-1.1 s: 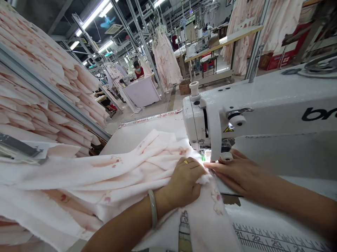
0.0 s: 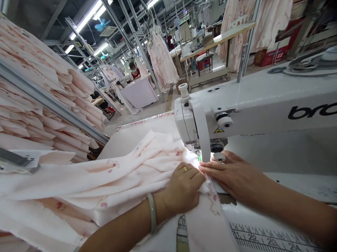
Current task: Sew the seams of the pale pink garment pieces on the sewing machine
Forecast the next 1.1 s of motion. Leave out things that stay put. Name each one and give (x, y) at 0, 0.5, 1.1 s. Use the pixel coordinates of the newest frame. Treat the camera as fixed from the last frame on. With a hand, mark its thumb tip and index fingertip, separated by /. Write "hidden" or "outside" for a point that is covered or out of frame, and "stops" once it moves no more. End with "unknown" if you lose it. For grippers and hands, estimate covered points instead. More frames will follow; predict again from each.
left hand: (196, 186)/(203, 185) (200, 188)/(205, 190) (198, 173)/(196, 181)
right hand: (212, 173)/(201, 174) (209, 178)/(204, 179) (216, 191)/(219, 195)

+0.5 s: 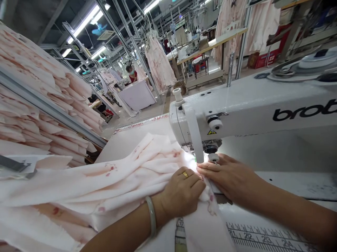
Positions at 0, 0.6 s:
left hand: (197, 189)/(202, 191) (194, 174)/(193, 182)
right hand: (205, 178)/(201, 179) (212, 192)/(215, 195)

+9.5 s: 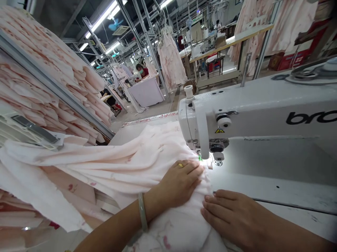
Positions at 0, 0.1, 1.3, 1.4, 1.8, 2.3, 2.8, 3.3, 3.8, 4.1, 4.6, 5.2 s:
pale pink floral garment piece: (145, 165) (145, 163) (146, 153) (144, 155) (143, 153) (143, 154) (143, 156) (143, 155) (143, 153) stops
left hand: (200, 180)/(204, 170) (200, 179)/(205, 171) (194, 162)/(191, 169) (202, 176)/(196, 174) (189, 170)/(191, 173) (202, 175)/(194, 170) (200, 177)/(199, 181) (202, 178)/(203, 179) (195, 169)/(201, 170) (196, 168)/(199, 170) (193, 171)/(203, 170) (193, 169)/(202, 168)

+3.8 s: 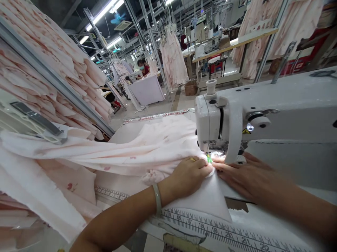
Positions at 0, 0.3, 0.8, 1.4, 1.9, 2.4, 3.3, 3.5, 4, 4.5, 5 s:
left hand: (203, 171)/(209, 172) (205, 171)/(208, 172) (202, 173)/(213, 172) (202, 172)/(211, 171) (203, 172)/(209, 172) (208, 170)/(214, 172) (203, 173)/(210, 169) (202, 172)/(208, 171) (199, 186)/(205, 188) (208, 184)/(210, 181) (204, 183)/(205, 178)
right hand: (224, 172)/(215, 171) (227, 174)/(214, 172) (229, 169)/(222, 174) (224, 167)/(219, 172) (223, 170)/(215, 172) (223, 184)/(217, 188) (224, 175)/(215, 174) (226, 188)/(215, 187) (228, 209)/(218, 216) (230, 214)/(217, 218) (230, 202)/(211, 195)

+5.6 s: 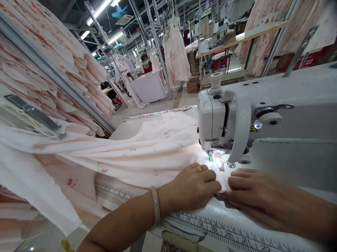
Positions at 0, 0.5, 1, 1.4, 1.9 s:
pale pink floral garment piece: (148, 153) (148, 152) (148, 148) (147, 147) (146, 146)
left hand: (215, 188)/(211, 190) (215, 190)/(209, 192) (206, 173)/(208, 170) (201, 167)/(207, 165) (198, 164)/(208, 160)
right hand: (228, 199)/(224, 205) (229, 195)/(228, 201) (224, 183)/(213, 171) (223, 185)/(214, 168) (223, 179)/(216, 165)

